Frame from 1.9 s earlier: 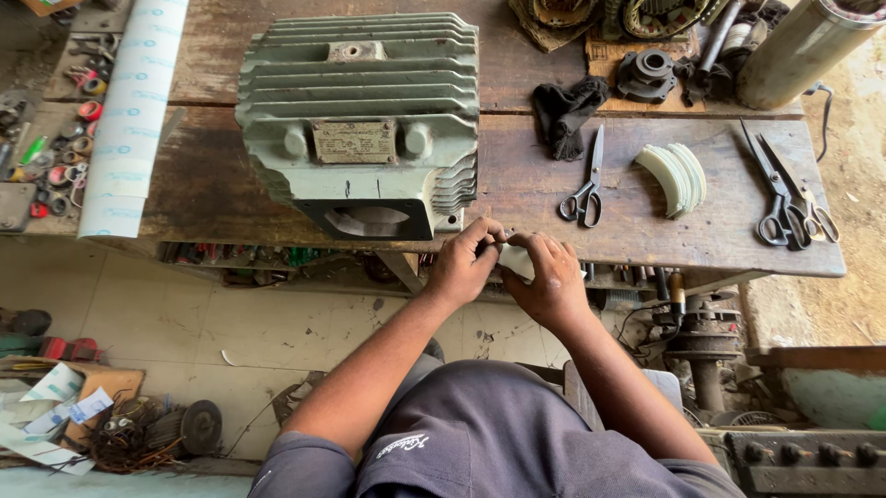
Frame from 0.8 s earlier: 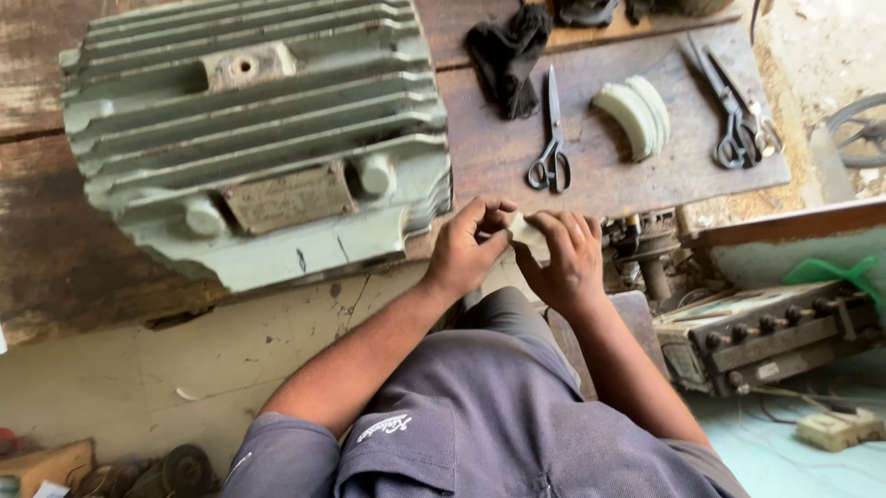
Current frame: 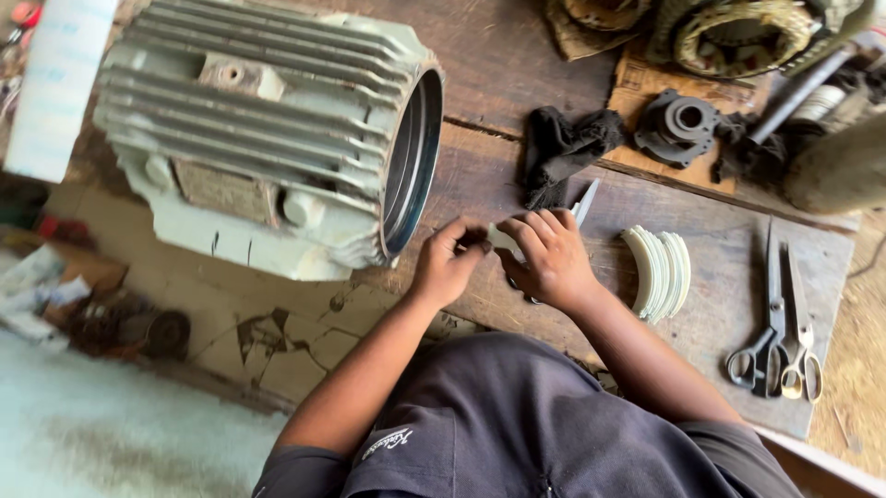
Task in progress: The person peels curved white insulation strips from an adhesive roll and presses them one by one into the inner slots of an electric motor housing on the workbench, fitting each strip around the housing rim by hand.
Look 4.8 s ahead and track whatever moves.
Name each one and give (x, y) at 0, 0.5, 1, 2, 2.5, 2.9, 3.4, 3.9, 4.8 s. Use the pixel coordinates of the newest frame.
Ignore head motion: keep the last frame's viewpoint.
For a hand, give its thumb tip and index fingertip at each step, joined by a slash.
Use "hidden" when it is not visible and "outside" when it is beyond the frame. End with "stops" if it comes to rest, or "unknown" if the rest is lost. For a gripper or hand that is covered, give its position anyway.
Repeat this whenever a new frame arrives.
curved white insulation strip: (507, 242) (476, 246) (474, 264) (470, 258) (456, 242) (441, 193) (427, 188) (421, 189) (427, 205)
left hand: (487, 245)/(486, 236) (451, 245)/(451, 238) (449, 259)/(447, 251) (450, 267)/(451, 248) (435, 247)/(432, 228) (442, 277)/(432, 256) (450, 284)/(432, 250) (431, 289)/(410, 265) (430, 288)/(411, 272)
right hand: (507, 259)/(503, 227) (473, 266)/(468, 232) (466, 286)/(463, 250) (462, 277)/(469, 252) (453, 253)/(459, 234) (372, 195)/(375, 177) (358, 189)/(351, 169) (350, 186)/(349, 174) (362, 203)/(359, 184)

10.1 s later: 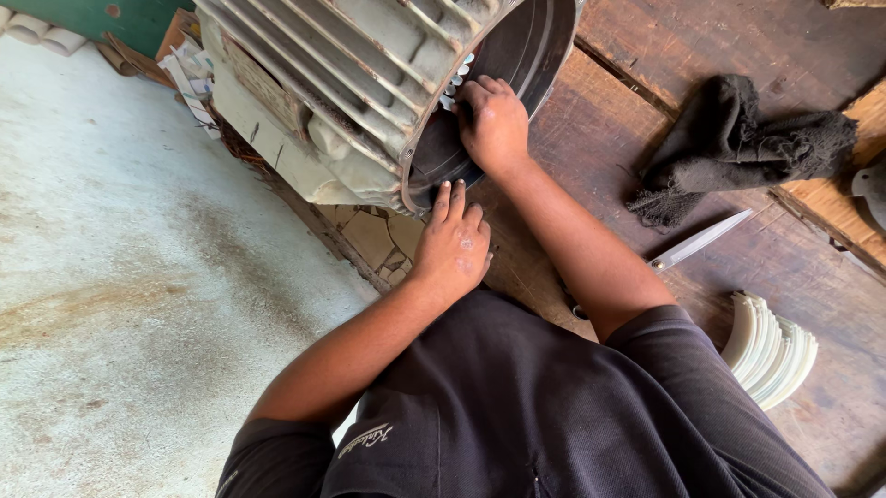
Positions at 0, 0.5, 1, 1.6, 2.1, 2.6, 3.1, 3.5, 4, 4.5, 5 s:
curved white insulation strip: (448, 102) (447, 102) hidden hidden hidden hidden hidden hidden (359, 41) (363, 44) (370, 44)
left hand: (488, 254)/(469, 223) (487, 254)/(469, 224) (487, 254)/(469, 223) (434, 279)/(434, 246) (187, 190)/(192, 183) (253, 83)/(260, 81) (343, 8)/(357, 9) (373, 48)/(387, 49) (418, 102)/(417, 113) (422, 101)/(416, 108) (412, 98)/(420, 108)
right hand: (459, 108)/(464, 101) (456, 109)/(462, 98) (456, 104)/(467, 92) (496, 158)/(507, 161) (198, 213)/(175, 198) (250, 128)/(248, 89) (214, 61)/(252, 26) (319, 65)/(349, 49) (354, 95)/(382, 98) (360, 98)/(383, 104) (369, 100)/(398, 100)

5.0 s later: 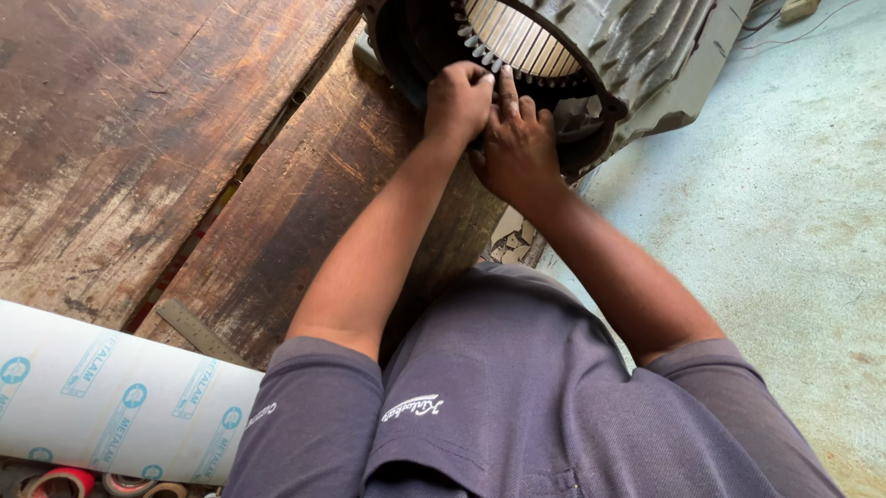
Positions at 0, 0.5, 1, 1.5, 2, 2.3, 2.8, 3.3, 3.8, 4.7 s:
left hand: (491, 75)/(489, 80) (480, 86)/(487, 70) (480, 88)/(488, 74) (481, 91)/(488, 72) (481, 93)/(488, 73) (482, 91)/(488, 71) (481, 85)/(484, 78) (463, 51)/(465, 57) (462, 41)/(464, 51) (464, 48)/(466, 53)
right hand: (477, 155)/(492, 96) (472, 161)/(489, 109) (475, 158)/(491, 109) (475, 157)/(494, 110) (474, 161)/(494, 109) (473, 159)/(492, 107) (467, 178)/(478, 134) (468, 229)/(466, 200) (481, 229)/(479, 204) (496, 224)/(495, 201)

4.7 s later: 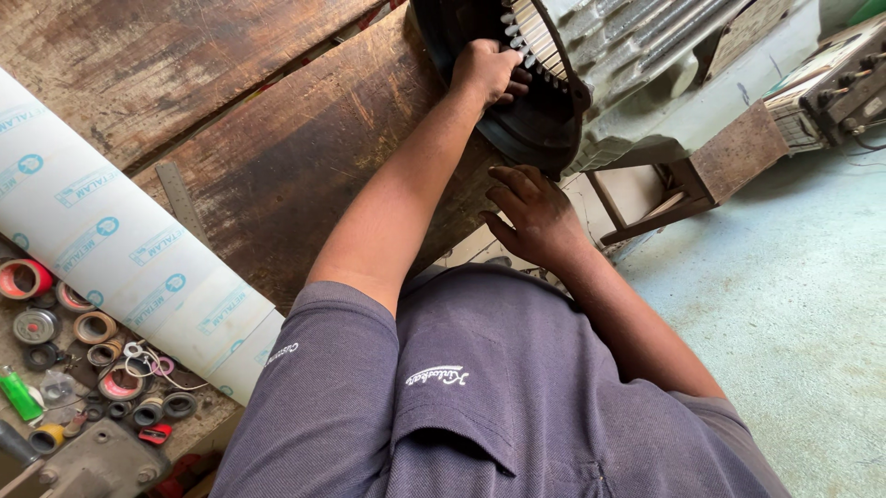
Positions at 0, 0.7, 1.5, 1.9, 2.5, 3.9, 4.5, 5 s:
left hand: (521, 51)/(524, 58) (517, 45)/(528, 50) (518, 46)/(528, 60) (522, 50)/(531, 57) (525, 47)/(535, 57) (529, 53)/(536, 64) (528, 60)/(539, 71) (520, 60)/(526, 73)

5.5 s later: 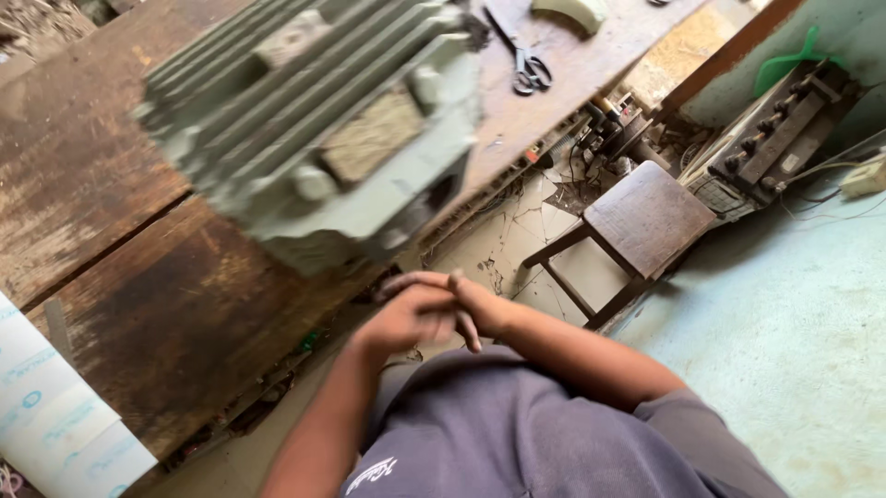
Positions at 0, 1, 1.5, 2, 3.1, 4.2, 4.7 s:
curved white insulation strip: hidden hidden (548, 4) (559, 46) (518, 147) (469, 241) (477, 256)
left hand: (458, 325)/(475, 309) (515, 177)/(524, 194) (525, 107)/(533, 118) (522, 61)/(531, 68) (488, 157)/(487, 154) (450, 243)/(447, 242) (462, 260)/(455, 256)
right hand: (466, 273)/(399, 273) (595, 114)/(601, 104) (566, 6)/outside (580, 29)/(584, 25) (534, 162)/(521, 124) (480, 258)/(460, 231) (493, 277)/(474, 249)

